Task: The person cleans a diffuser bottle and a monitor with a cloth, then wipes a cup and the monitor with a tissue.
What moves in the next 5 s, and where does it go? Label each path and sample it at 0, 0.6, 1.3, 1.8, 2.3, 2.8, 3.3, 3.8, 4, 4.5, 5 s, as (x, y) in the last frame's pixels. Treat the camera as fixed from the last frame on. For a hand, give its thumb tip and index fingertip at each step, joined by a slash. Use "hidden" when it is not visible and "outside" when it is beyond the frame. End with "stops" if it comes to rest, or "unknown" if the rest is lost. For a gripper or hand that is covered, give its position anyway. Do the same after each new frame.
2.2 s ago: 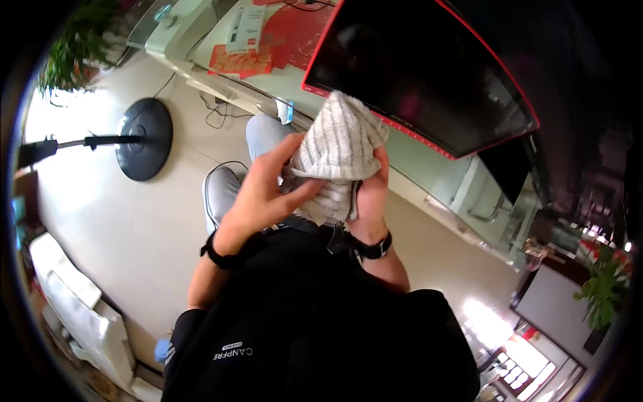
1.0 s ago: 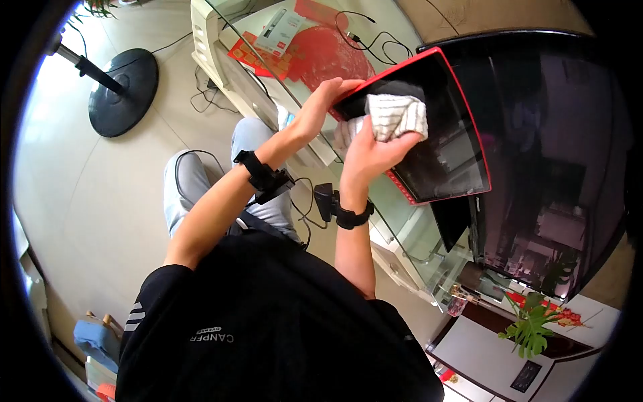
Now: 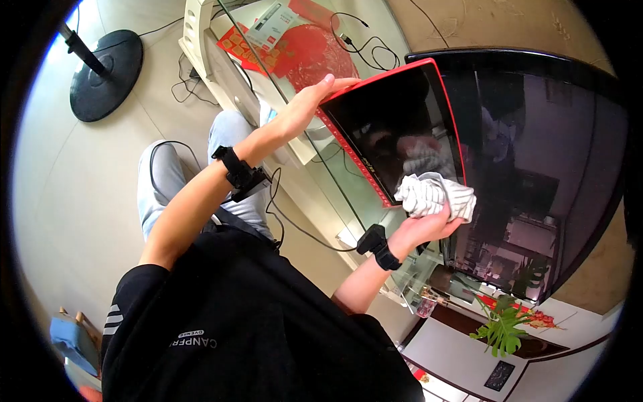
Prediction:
white striped cloth: (434, 195) (413, 105) (343, 146) (363, 196) (388, 229) (391, 99) (415, 184) (426, 179) (403, 71) (442, 171) (418, 229)
left hand: (332, 73)/(359, 84) (330, 73)/(357, 86) (317, 124)/(327, 93) (333, 212)/(353, 183) (371, 65)/(374, 72) (341, 83)/(349, 67) (355, 56)/(352, 48) (350, 52)/(351, 50) stops
right hand: (448, 198)/(463, 193) (415, 98)/(447, 97) (361, 150)/(368, 115) (339, 199)/(358, 176) (390, 224)/(401, 218) (366, 113)/(401, 108) (406, 186)/(426, 186) (411, 178)/(435, 179) (380, 94)/(416, 84) (442, 169)/(463, 172) (433, 229)/(439, 223)

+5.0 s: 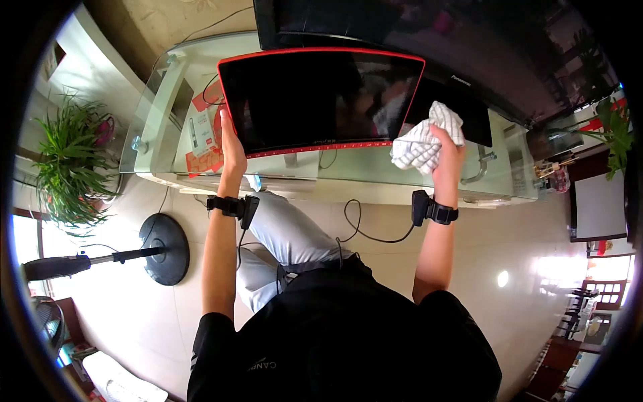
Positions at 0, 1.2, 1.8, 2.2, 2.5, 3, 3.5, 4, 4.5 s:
white striped cloth: (426, 139) (404, 141) (422, 159) (386, 160) (325, 160) (271, 172) (417, 142) (444, 78) (402, 126)
left hand: (219, 114)/(229, 102) (229, 111)/(251, 102) (227, 108)/(243, 98) (229, 108)/(241, 99) (235, 109)/(251, 100) (233, 110)/(259, 103) (232, 110)/(250, 102) (224, 109)/(230, 99) (226, 99)/(234, 90)
right hand: (436, 125)/(442, 112) (407, 128)/(411, 115) (423, 148)/(441, 141) (379, 158)/(392, 150) (316, 171)/(328, 157) (275, 186)/(277, 170) (419, 122)/(429, 118) (439, 78)/(443, 60) (402, 135)/(403, 128)

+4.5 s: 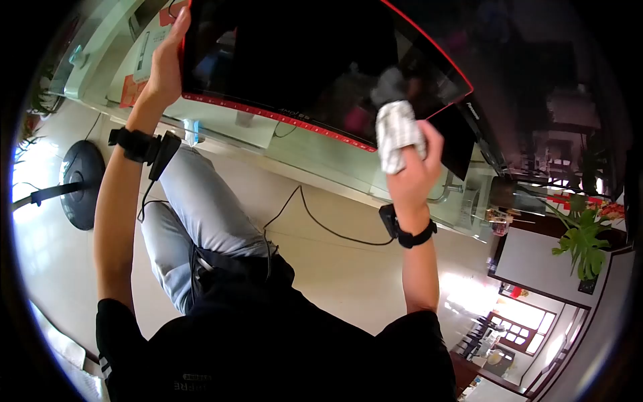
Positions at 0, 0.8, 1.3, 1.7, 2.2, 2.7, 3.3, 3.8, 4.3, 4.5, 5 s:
white striped cloth: (398, 136) (379, 108) (363, 105) (361, 85) (319, 56) (245, 128) (387, 176) stops
left hand: (177, 15)/(197, 6) (179, 12)/(202, 6) (185, 16)/(212, 7) (183, 22)/(206, 10) (183, 18)/(214, 15) (192, 23)/(222, 26) (176, 33)/(201, 27) (162, 49)/(188, 50) (148, 22)/(168, 23) (157, 43)/(166, 48) (185, 21)/(180, 31)
right hand: (392, 146)/(399, 139) (370, 125)/(378, 117) (370, 117)/(376, 113) (362, 97)/(365, 77) (328, 64)/(330, 55) (245, 138)/(246, 136) (378, 186)/(382, 164) (372, 183)/(379, 161) stops

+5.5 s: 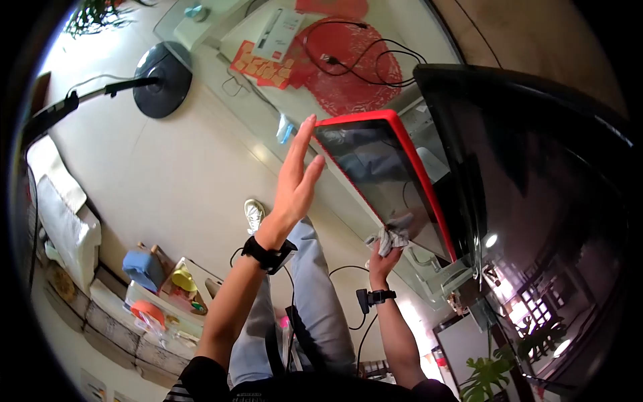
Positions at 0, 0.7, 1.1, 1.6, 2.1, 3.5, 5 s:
white tissue roll: hidden (237, 352) (237, 352) (237, 352) (237, 352) (241, 365) (227, 353)
left hand: (323, 161)/(313, 122) (258, 283)/(253, 262) (248, 362)/(243, 351) (265, 381)/(262, 373) (240, 361)/(245, 361) (237, 374)/(236, 366) (233, 371)/(227, 365)
right hand: (377, 241)/(394, 231) (403, 249)/(416, 247) (316, 320)/(316, 314) (242, 368)/(238, 368) (223, 363)/(223, 362) (215, 362)/(218, 365) (225, 366)/(224, 360)

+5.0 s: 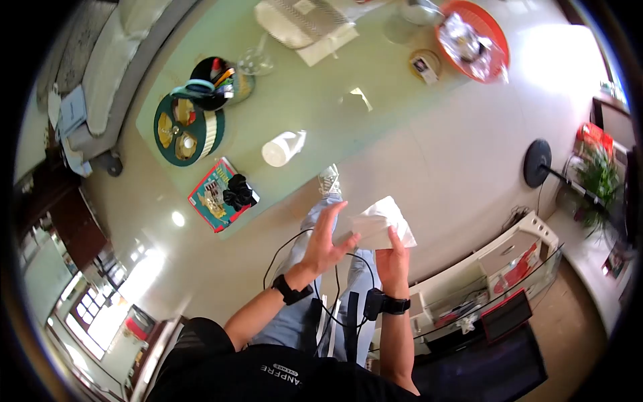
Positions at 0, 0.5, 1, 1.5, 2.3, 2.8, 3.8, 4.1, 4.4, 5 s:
white tissue sheet: (383, 224) (426, 298) (449, 328) (476, 317) (490, 349) (511, 330) (497, 334) (499, 332) (513, 321) (530, 304)
left hand: (358, 238)/(342, 203) (426, 293)/(424, 291) (455, 323)/(452, 320) (504, 306)/(498, 303) (537, 315)/(536, 311) (539, 312)/(530, 313) (536, 314)/(530, 316) (535, 314)/(530, 315) (536, 312)/(530, 313) (539, 309)/(533, 308)
right hand: (393, 228)/(390, 216) (430, 299)/(429, 290) (453, 329)/(452, 321) (473, 325)/(473, 316) (491, 347)/(490, 350) (515, 324)/(514, 330) (501, 328)/(500, 337) (505, 325)/(500, 335) (520, 315)/(516, 324) (532, 302)/(530, 305)

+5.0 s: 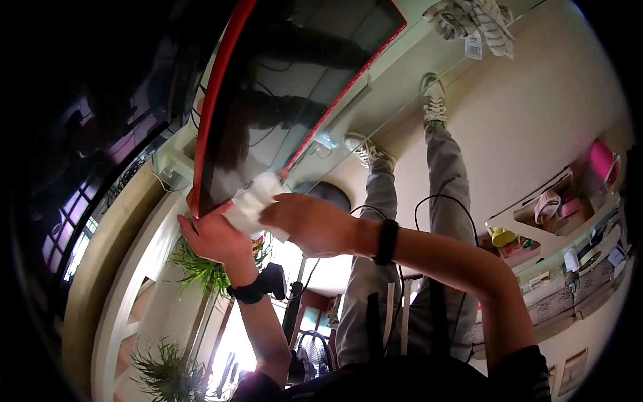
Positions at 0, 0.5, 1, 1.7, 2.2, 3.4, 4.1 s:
white tissue sheet: (257, 205) (499, 44) (338, 36) (243, 215) (329, 231) (302, 214) hidden
left hand: (182, 216)/(193, 185) (170, 177)/(183, 152) (164, 151)/(178, 135) (163, 160)/(168, 135) (307, 261)/(284, 203) (283, 261)/(260, 271) (129, 200)/(163, 148)
right hand: (289, 230)/(264, 215) (516, 42)/outside (302, 87)/(341, 1) (260, 238)/(231, 226) (359, 207)/(327, 207) (340, 242)/(313, 213) (388, 6)/outside

